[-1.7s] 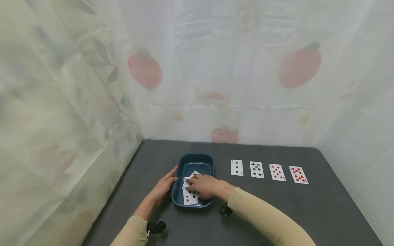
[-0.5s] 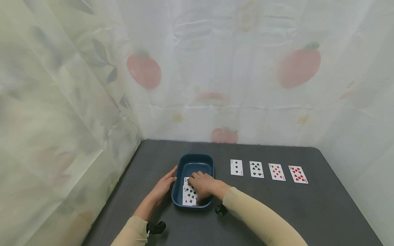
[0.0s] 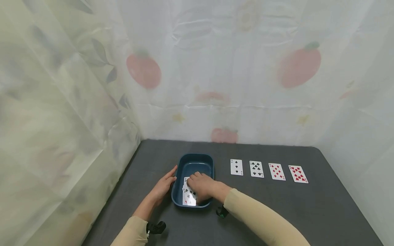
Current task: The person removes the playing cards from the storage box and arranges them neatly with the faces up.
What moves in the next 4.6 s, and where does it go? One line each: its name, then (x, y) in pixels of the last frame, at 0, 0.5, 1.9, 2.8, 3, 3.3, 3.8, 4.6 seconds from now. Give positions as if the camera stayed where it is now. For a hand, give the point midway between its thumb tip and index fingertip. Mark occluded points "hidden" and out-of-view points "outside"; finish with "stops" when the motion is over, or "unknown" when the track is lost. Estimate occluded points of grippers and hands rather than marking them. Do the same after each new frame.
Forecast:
eight of spades playing card: (190, 193) (191, 188) (312, 173) (320, 174) (319, 175) hidden hidden (320, 175)
right hand: (187, 196) (186, 186) (308, 174) (320, 174) (320, 174) unknown

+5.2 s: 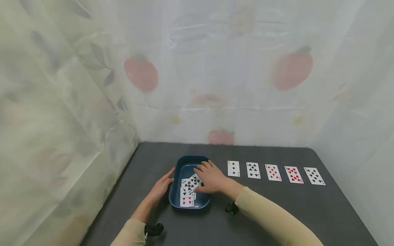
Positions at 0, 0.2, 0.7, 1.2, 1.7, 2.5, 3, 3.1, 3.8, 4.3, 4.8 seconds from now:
right hand: (190, 181) (188, 185) (186, 191) (184, 193) (185, 194) (188, 188) (188, 189) (188, 189) (188, 190) (188, 191) (186, 186)

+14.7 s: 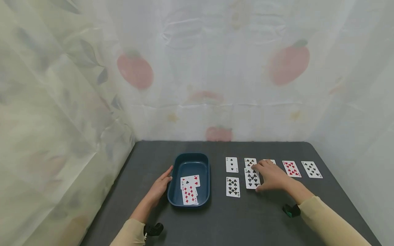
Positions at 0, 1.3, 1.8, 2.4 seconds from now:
nine of clubs playing card: (252, 178) (255, 189) stops
right hand: (251, 181) (252, 191) stops

